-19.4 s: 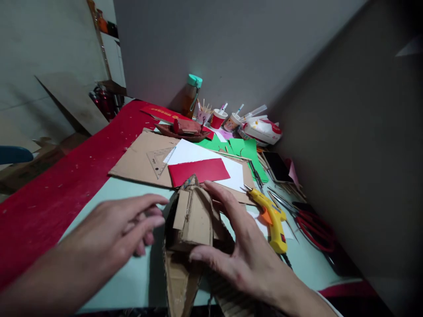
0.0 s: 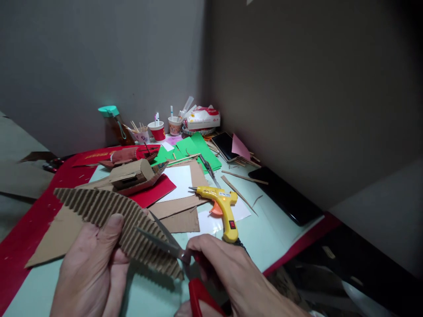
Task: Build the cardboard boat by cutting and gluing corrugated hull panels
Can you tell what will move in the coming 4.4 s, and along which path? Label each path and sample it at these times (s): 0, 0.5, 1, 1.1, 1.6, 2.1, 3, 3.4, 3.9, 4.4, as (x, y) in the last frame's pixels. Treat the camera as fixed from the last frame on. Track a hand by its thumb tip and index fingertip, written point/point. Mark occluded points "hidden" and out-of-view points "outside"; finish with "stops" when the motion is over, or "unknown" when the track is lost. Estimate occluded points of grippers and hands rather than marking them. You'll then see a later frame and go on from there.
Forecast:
leaf-shaped corrugated cardboard panel: hidden (120, 225) (127, 224) (128, 224) (132, 229) (132, 230) (139, 238) (142, 241) (153, 252) (156, 257)
right hand: (171, 305)/(183, 264) (178, 297)/(184, 271) (189, 295)/(190, 274) (189, 298)/(193, 279) (179, 294)/(194, 279) (182, 298)/(195, 281) (183, 292)/(194, 281) (191, 311)/(188, 268) (187, 312)/(194, 268) (188, 300)/(191, 268)

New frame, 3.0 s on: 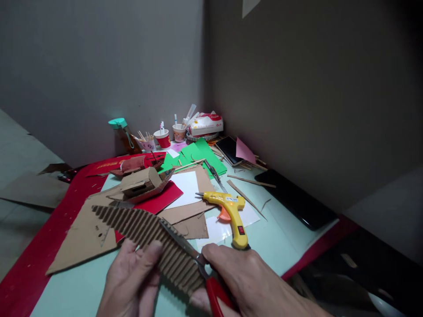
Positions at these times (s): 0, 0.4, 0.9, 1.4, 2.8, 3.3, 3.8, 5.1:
leaf-shaped corrugated cardboard panel: (150, 245) (153, 248) (164, 259) (168, 264) (177, 288) (180, 297) (183, 306) (180, 314)
red-handled scissors: (201, 261) (200, 263) (205, 264) (205, 263) (210, 271) (217, 276) (219, 280) (216, 290)
thin curled cardboard strip: hidden hidden (191, 229) (194, 229) (204, 235) (206, 239) (207, 244) (210, 253)
right hand: (195, 300)/(206, 289) outside/(199, 276) outside/(205, 276) (201, 309)/(202, 276) (222, 316)/(221, 296) outside/(228, 300) outside/(233, 310) outside/(223, 309)

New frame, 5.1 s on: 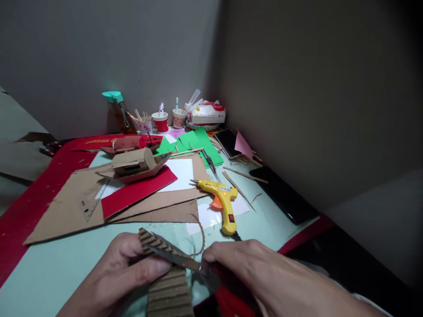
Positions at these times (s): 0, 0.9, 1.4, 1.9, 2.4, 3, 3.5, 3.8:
leaf-shaped corrugated cardboard panel: (169, 286) (173, 291) (177, 295) (179, 302) (179, 303) (183, 301) (163, 292) (135, 293)
red-handled scissors: (202, 269) (197, 266) (193, 264) (193, 267) (197, 274) (199, 268) (253, 196) (246, 191)
thin curled cardboard strip: (203, 233) (205, 222) (208, 219) (192, 209) (213, 228) (204, 240) (211, 292) (211, 292)
left hand: (176, 256)/(180, 248) (186, 258)/(197, 257) (197, 266)/(203, 267) (197, 272)/(191, 265) (197, 275)/(189, 260) (196, 270)/(202, 272) (170, 232)/(168, 244) (144, 224)/(155, 222)
right hand: outside/(208, 285) (205, 298)/(210, 295) (203, 306)/(200, 281) (209, 313)/(201, 285) outside/(207, 301) (205, 302)/(211, 299) (259, 208)/(252, 200) (260, 199)/(251, 191)

